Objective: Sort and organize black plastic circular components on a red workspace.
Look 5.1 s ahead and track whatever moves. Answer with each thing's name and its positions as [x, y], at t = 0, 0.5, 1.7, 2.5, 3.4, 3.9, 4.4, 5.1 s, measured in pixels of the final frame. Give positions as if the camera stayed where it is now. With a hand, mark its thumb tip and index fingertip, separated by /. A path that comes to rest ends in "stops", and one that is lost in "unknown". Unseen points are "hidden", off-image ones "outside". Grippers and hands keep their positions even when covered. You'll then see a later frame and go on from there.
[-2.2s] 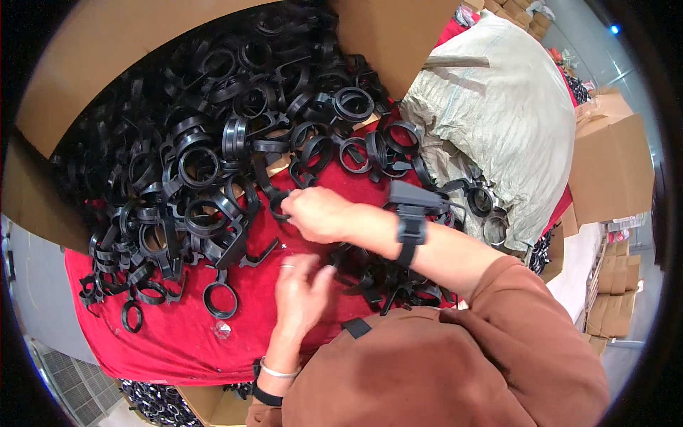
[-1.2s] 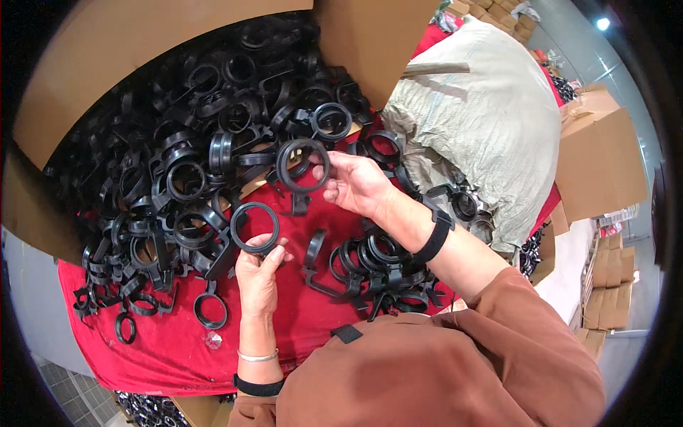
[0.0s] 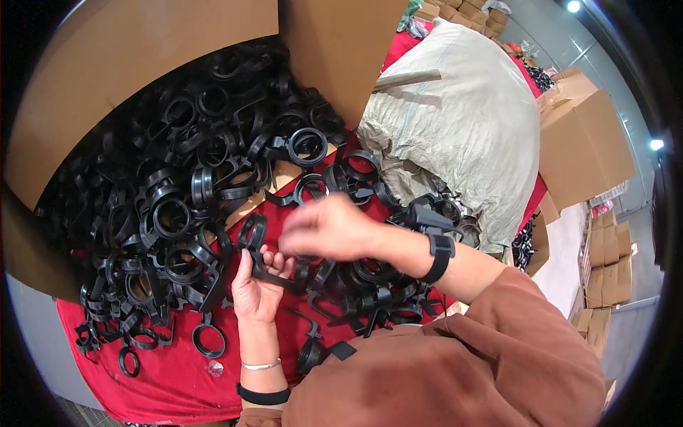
black plastic ring with bracket: [252, 233] [243, 229] [250, 229] [245, 220] [254, 228] hidden hidden hidden
black plastic ring with bracket: [307, 146] [303, 150] [322, 247] hidden hidden hidden hidden hidden
black plastic ring with bracket: hidden hidden [306, 149] [314, 192] [282, 228] [460, 234] [540, 249] hidden
left hand: [241, 252]/[262, 248] [270, 257]/[263, 244] [302, 267]/[274, 237] [270, 243]/[265, 236] [316, 272]/[298, 249] [304, 248]/[263, 231] [268, 229]/[250, 216] [300, 239]/[289, 227]
right hand: [294, 233]/[293, 225] [311, 149]/[314, 135] [322, 233]/[318, 227] [314, 179]/[315, 166] [318, 246]/[319, 222] [451, 210]/[443, 212] [553, 238]/[551, 237] [429, 190]/[435, 169]

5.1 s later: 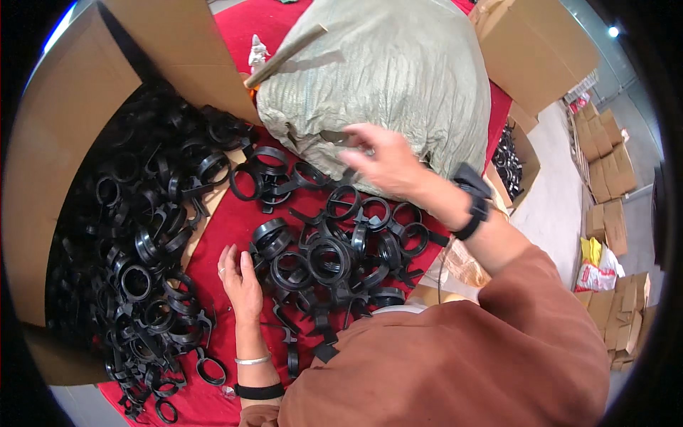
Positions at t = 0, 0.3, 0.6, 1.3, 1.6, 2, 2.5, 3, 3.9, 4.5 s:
black plastic ring with bracket: [269, 161] [253, 165] [242, 204] [253, 273] hidden hidden hidden hidden hidden hidden
black plastic ring with bracket: [245, 183] [245, 183] [245, 183] [245, 183] [229, 223] [222, 254] [218, 258] [207, 264] [238, 248] [231, 244]
black plastic ring with bracket: hidden hidden hidden [243, 204] [243, 204] [243, 204] [253, 198] [240, 177] [278, 234] [278, 234]
black plastic ring with bracket: hidden hidden hidden hidden hidden hidden hidden [295, 198] [306, 192] [290, 177]
left hand: [243, 256]/[233, 246] [240, 284]/[234, 275] [226, 278]/[196, 260] [252, 313]/[240, 309] [266, 321]/[253, 321] [223, 272]/[225, 263] [221, 274]/[216, 268] [208, 279]/[206, 274] [242, 266]/[225, 260] [227, 264]/[216, 251]
right hand: [344, 159]/[346, 132] [263, 174]/[259, 159] [283, 210]/[266, 206] [271, 224]/[252, 206] [242, 215]/[228, 205] [255, 247]/[232, 246] [273, 194]/[260, 183] [259, 168]/[253, 171] [328, 195]/[317, 184] [308, 165]/[301, 172]

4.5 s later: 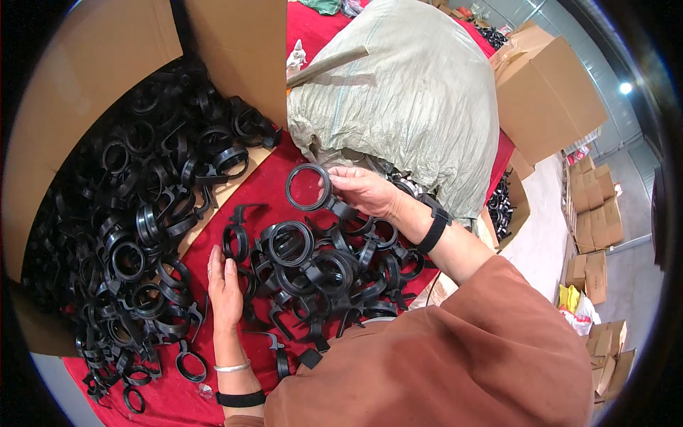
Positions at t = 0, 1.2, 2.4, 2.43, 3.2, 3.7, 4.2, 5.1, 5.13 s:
black plastic ring with bracket: [308, 187] [233, 223] hidden hidden hidden hidden hidden hidden hidden
black plastic ring with bracket: hidden hidden [191, 363] [193, 361] [216, 376] [202, 336] hidden hidden hidden
black plastic ring with bracket: hidden hidden hidden hidden [242, 361] [242, 361] [251, 331] [203, 341] [202, 338]
black plastic ring with bracket: hidden hidden hidden hidden hidden hidden [219, 295] [256, 306] [258, 305]
left hand: [229, 261]/[217, 246] [266, 285]/[232, 252] [207, 351]/[172, 356] [211, 350]/[175, 352] [188, 366]/[205, 353] [204, 370]/[203, 364] [250, 341]/[238, 333] [243, 353]/[228, 340] [244, 350]/[228, 337]
right hand: [330, 178]/[322, 184] [380, 322]/[401, 261] [258, 344]/[212, 293] [237, 347]/[189, 292] [230, 329]/[177, 308] [241, 340]/[233, 322] [270, 295]/[243, 293] [259, 278]/[261, 285] [262, 277]/[265, 284]

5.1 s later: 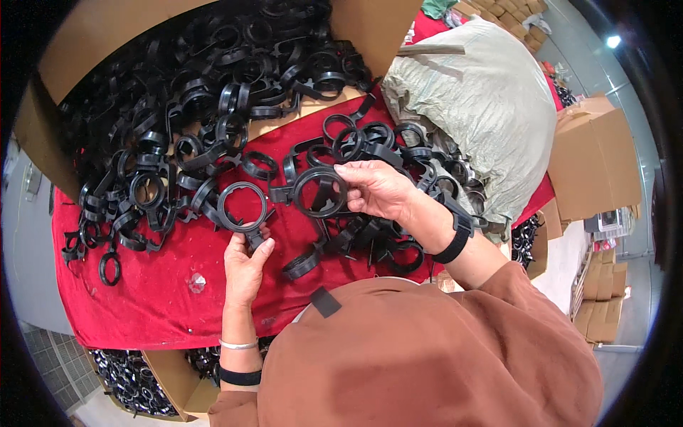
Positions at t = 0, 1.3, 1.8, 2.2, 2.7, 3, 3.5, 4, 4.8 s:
black plastic ring with bracket: [242, 206] [302, 220] hidden hidden hidden hidden hidden hidden hidden
black plastic ring with bracket: hidden [298, 176] [305, 184] [283, 231] [243, 227] [192, 241] [182, 245] [195, 231] [192, 224]
black plastic ring with bracket: [259, 164] [259, 164] [260, 164] [260, 164] [294, 160] [356, 179] hidden hidden hidden
black plastic ring with bracket: hidden hidden hidden [221, 213] [221, 213] [221, 213] [225, 209] [247, 206] [335, 242]
left hand: [272, 243]/[262, 225] [272, 232]/[268, 222] [293, 181]/[286, 166] [262, 234]/[264, 230] [224, 241]/[229, 242] [175, 259]/[191, 257] [169, 264]/[185, 260] [179, 250]/[197, 250] [178, 243]/[194, 239]
right hand: [338, 166]/[335, 175] [306, 182]/[302, 159] [319, 200]/[303, 175] [264, 178]/[261, 163] [316, 183]/[308, 179] [354, 191]/[351, 166] [234, 225]/[237, 213] [261, 193]/[261, 205] [267, 187]/[274, 170]

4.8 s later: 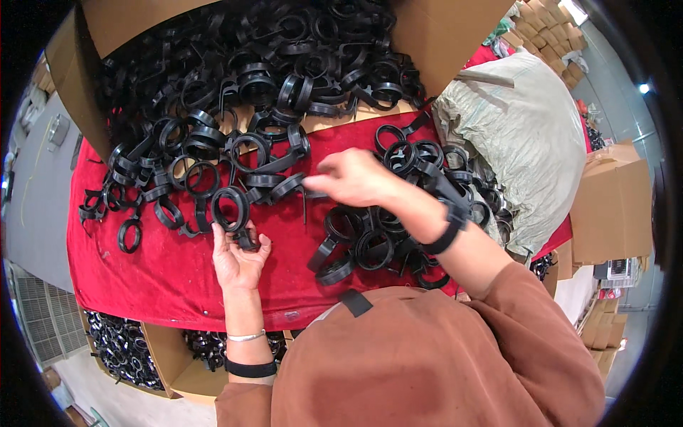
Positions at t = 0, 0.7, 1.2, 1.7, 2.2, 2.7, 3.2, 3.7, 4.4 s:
black plastic ring with bracket: [229, 208] [232, 210] [232, 217] [239, 220] [260, 207] hidden hidden hidden [266, 247]
black plastic ring with bracket: [287, 187] [304, 196] [391, 214] [391, 214] hidden hidden hidden hidden hidden
black plastic ring with bracket: [299, 142] [299, 142] [299, 142] [300, 130] [318, 172] [531, 164] [523, 299] hidden hidden
left hand: [211, 225]/[229, 223] [213, 228]/[231, 214] [213, 234]/[232, 223] [222, 237]/[237, 236] [235, 222]/[256, 225] [248, 213]/[252, 204] [224, 213]/[222, 212] [214, 234]/[209, 232] [271, 262]/[249, 230]
right hand: [317, 185]/[323, 169] [309, 191]/[311, 185] [369, 168]/[363, 164] [309, 150]/[310, 141] [325, 145]/[329, 163] [520, 177]/[518, 171] [522, 292]/[522, 298] [519, 294]/[518, 293] [369, 213]/[369, 192]

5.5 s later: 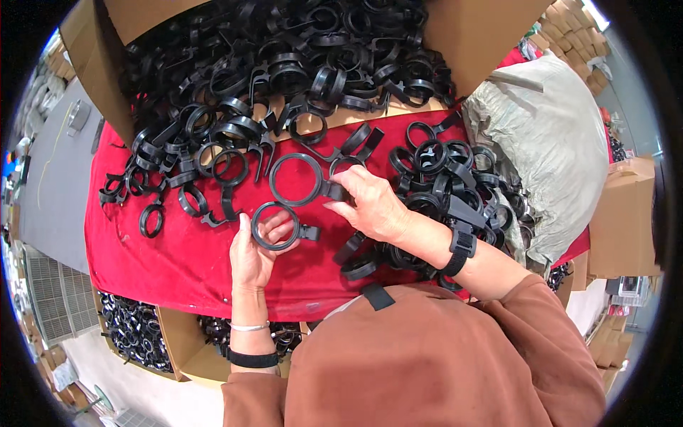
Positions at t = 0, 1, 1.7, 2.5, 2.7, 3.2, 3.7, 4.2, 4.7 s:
black plastic ring with bracket: [275, 226] [302, 241] hidden hidden hidden hidden hidden hidden hidden
black plastic ring with bracket: [296, 179] [409, 248] hidden hidden hidden hidden hidden hidden hidden
black plastic ring with bracket: [355, 140] [344, 154] [342, 224] hidden hidden hidden hidden hidden hidden
black plastic ring with bracket: [308, 127] [308, 127] [315, 130] [361, 172] [362, 171] hidden hidden hidden hidden
black plastic ring with bracket: hidden hidden hidden hidden hidden [245, 131] [293, 179] [315, 159] [370, 249]
black plastic ring with bracket: hidden hidden hidden hidden hidden [231, 140] [276, 187] [279, 186] hidden
left hand: [238, 214]/[262, 238] [282, 212]/[279, 200] [305, 202]/[301, 193] [313, 202]/[295, 176] [340, 214]/[324, 184] [272, 176]/[258, 177] [313, 215]/[309, 202] [252, 202]/[265, 187] [241, 206]/[220, 206]
right hand: [332, 205]/[335, 179] [347, 136]/[349, 139] [329, 146]/[328, 141] [368, 158]/[370, 167] [371, 155]/[378, 142] [332, 184]/[336, 171] [296, 213]/[295, 197] [312, 194]/[305, 187] [410, 223]/[370, 176]

